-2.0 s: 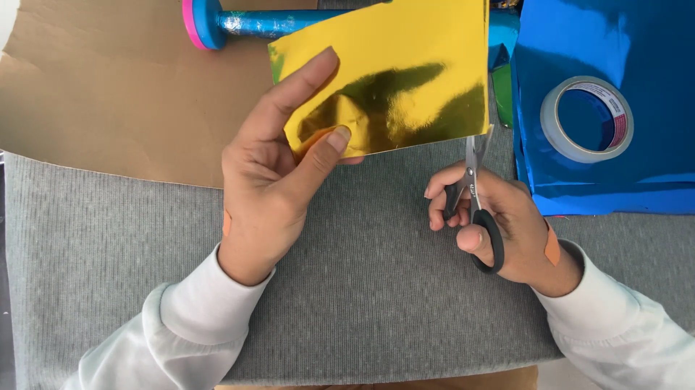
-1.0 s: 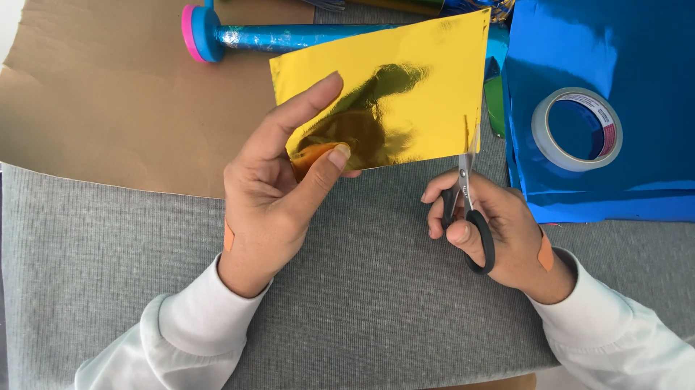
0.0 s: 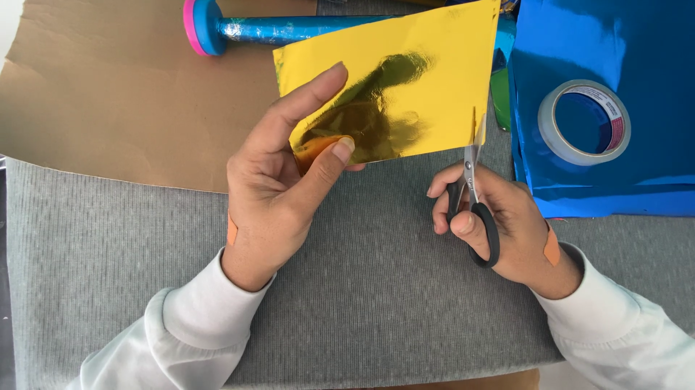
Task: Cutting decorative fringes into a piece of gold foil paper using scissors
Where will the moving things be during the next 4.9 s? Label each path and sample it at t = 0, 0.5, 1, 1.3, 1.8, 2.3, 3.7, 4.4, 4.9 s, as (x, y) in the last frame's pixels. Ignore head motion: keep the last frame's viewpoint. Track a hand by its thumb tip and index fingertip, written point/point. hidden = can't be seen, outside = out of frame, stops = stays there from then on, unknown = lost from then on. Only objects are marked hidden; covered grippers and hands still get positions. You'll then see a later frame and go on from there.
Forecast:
gold foil sheet: (389, 85) (387, 85) (387, 84) (395, 101) (399, 106) (398, 105) (413, 124) (421, 137) (422, 136)
black-handled scissors: (471, 188) (471, 184) (472, 183) (479, 186) (480, 183) (479, 181) (489, 179) (495, 175) (496, 171)
left hand: (345, 146)/(335, 80) (345, 146)/(335, 81) (345, 147)/(335, 80) (356, 158)/(350, 95) (362, 161)/(355, 99) (361, 160)/(356, 100) (371, 172)/(372, 114) (378, 180)/(383, 126) (378, 180)/(385, 127)
right hand: (453, 219)/(434, 193) (448, 212)/(440, 207) (441, 210)/(446, 211) (461, 215)/(443, 197) (456, 203)/(450, 204) (452, 202)/(450, 207) (470, 200)/(453, 185) (475, 186)/(451, 150) (469, 187)/(453, 166)

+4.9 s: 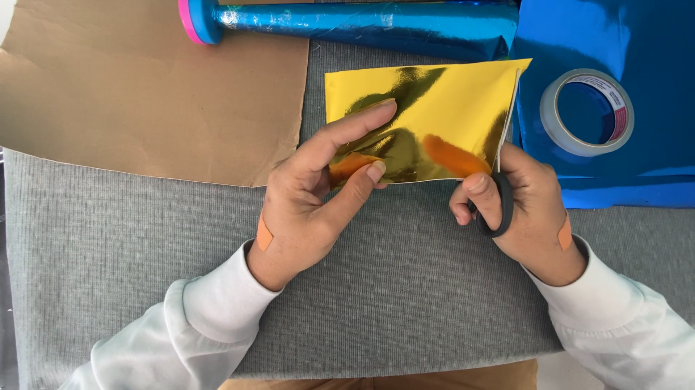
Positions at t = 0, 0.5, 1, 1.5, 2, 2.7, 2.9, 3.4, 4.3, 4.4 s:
gold foil sheet: (420, 124) (411, 108) (381, 73) (388, 77) (388, 78) (390, 78) (389, 77) (404, 100) (404, 101) (409, 106)
black-handled scissors: (496, 160) (489, 173) (472, 187) (469, 184) (470, 182) (471, 178) (471, 180) (478, 179) (481, 177) (484, 176)
left hand: (376, 169)/(383, 114) (368, 162)/(365, 98) (339, 134)/(323, 66) (345, 140)/(332, 74) (348, 141)/(335, 75) (350, 143)/(336, 74) (350, 143)/(337, 77) (365, 159)/(359, 96) (363, 155)/(360, 96) (367, 160)/(364, 100)
right hand: (468, 177)/(453, 156) (474, 196)/(448, 177) (460, 227)/(430, 188) (453, 219)/(429, 189) (451, 213)/(436, 196) (438, 204)/(443, 202) (441, 203)/(443, 205) (463, 205)/(444, 190) (464, 206)/(450, 186) (470, 205)/(451, 192)

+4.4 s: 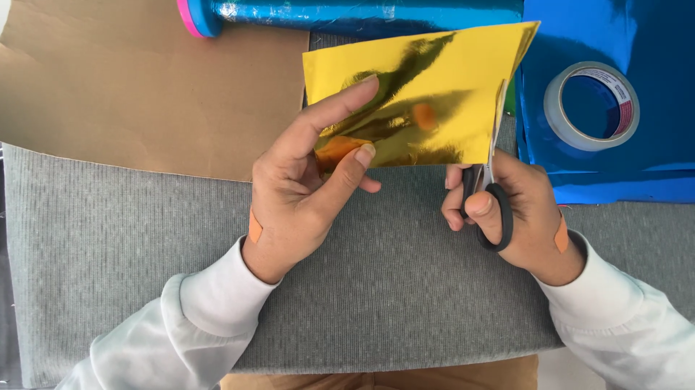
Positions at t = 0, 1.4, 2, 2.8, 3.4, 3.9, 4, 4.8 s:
gold foil sheet: (412, 100) (422, 113) (427, 122) (426, 120) (389, 70) (380, 65) (387, 69) (392, 74)
black-handled scissors: (488, 171) (497, 166) (502, 163) (502, 160) (473, 181) (465, 184) (465, 183) (467, 178)
left hand: (368, 155)/(365, 94) (376, 164)/(377, 101) (382, 169)/(386, 109) (382, 169)/(386, 109) (349, 135)/(333, 67) (343, 130)/(326, 59) (348, 133)/(332, 63) (354, 140)/(337, 72)
right hand: (473, 200)/(454, 187) (480, 192)/(457, 179) (483, 183)/(455, 154) (474, 179)/(465, 172) (462, 218)/(430, 179) (450, 226)/(426, 186) (448, 220)/(425, 185) (446, 205)/(434, 191)

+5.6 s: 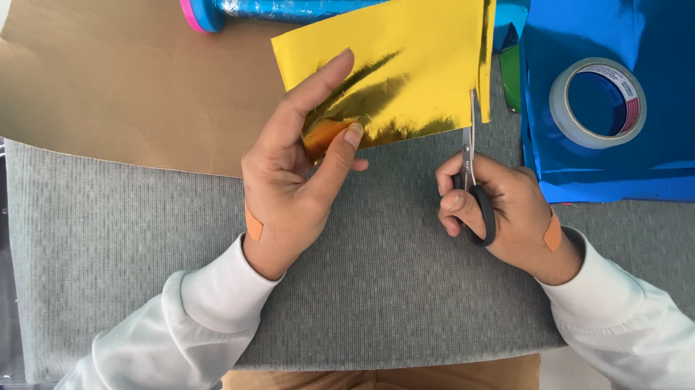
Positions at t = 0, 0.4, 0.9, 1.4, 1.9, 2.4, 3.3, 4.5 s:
gold foil sheet: (386, 67) (385, 70) (403, 86) (404, 86) (415, 97) (422, 102) (429, 115) (435, 122)
black-handled scissors: (470, 170) (471, 171) (480, 170) (480, 169) (486, 169) (490, 167) (498, 167) (505, 160)
left hand: (355, 134)/(340, 67) (359, 136)/(342, 70) (372, 150)/(366, 87) (372, 149)/(366, 88) (379, 155)/(377, 95) (384, 159)/(383, 97) (390, 168)/(391, 106) (394, 173)/(399, 111)
right hand: (442, 193)/(445, 200) (444, 195)/(448, 200) (459, 196)/(453, 196) (451, 191)/(454, 197) (466, 196)/(455, 191) (468, 188)/(461, 213) (480, 188)/(454, 172) (475, 174)/(463, 164)

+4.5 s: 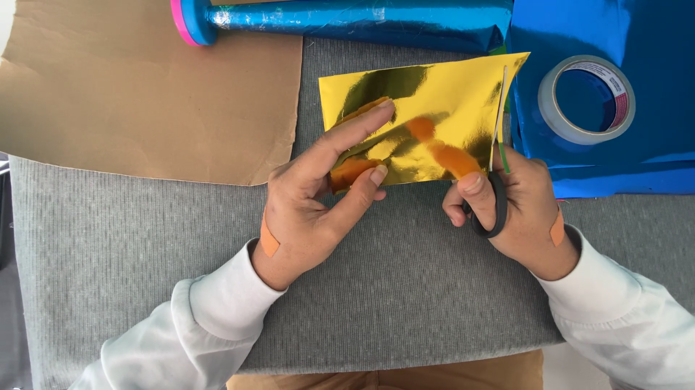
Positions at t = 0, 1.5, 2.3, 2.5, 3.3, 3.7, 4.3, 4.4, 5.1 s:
gold foil sheet: (418, 125) (370, 76) (371, 78) (371, 78) (372, 79) (390, 99) (392, 96) (392, 96) (405, 110)
black-handled scissors: (492, 159) (456, 178) (456, 177) (456, 177) (456, 176) (465, 174) (465, 172) (465, 172) (476, 168)
left hand: (382, 176)/(383, 116) (346, 140)/(328, 73) (348, 143)/(329, 73) (348, 144)/(329, 74) (349, 145)/(330, 74) (364, 156)/(356, 93) (364, 158)/(353, 93) (363, 158)/(352, 92) (373, 165)/(368, 102)
right hand: (462, 174)/(452, 165) (440, 210)/(422, 187) (436, 200)/(430, 199) (434, 201)/(433, 201) (428, 199)/(435, 206) (451, 198)/(436, 193) (441, 194)/(440, 201) (440, 194)/(441, 201) (456, 193)/(447, 197)

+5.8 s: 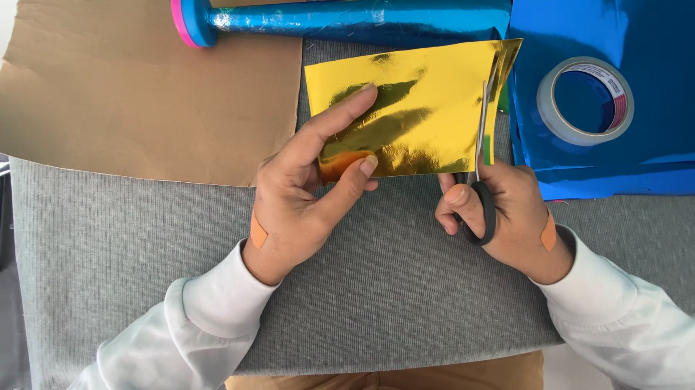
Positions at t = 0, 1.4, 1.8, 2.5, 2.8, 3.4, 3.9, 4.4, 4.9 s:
gold foil sheet: (404, 110) (416, 126) (415, 121) (365, 70) (378, 81) (377, 82) (379, 82) (379, 82) (397, 99)
black-handled scissors: (476, 167) (484, 162) (480, 169) (453, 187) (453, 185) (454, 184) (455, 182) (456, 180) (460, 179)
left hand: (373, 165)/(365, 101) (381, 175)/(383, 112) (377, 173)/(376, 110) (341, 137)/(319, 67) (349, 147)/(333, 78) (351, 148)/(333, 78) (352, 148)/(334, 79) (352, 148)/(334, 78) (363, 159)/(354, 94)
right hand: (447, 186)/(449, 202) (457, 176)/(447, 171) (463, 190)/(438, 146) (439, 226)/(418, 194) (437, 221)/(418, 192) (439, 213)/(422, 194) (434, 206)/(432, 205) (427, 203)/(433, 208) (444, 205)/(434, 197)

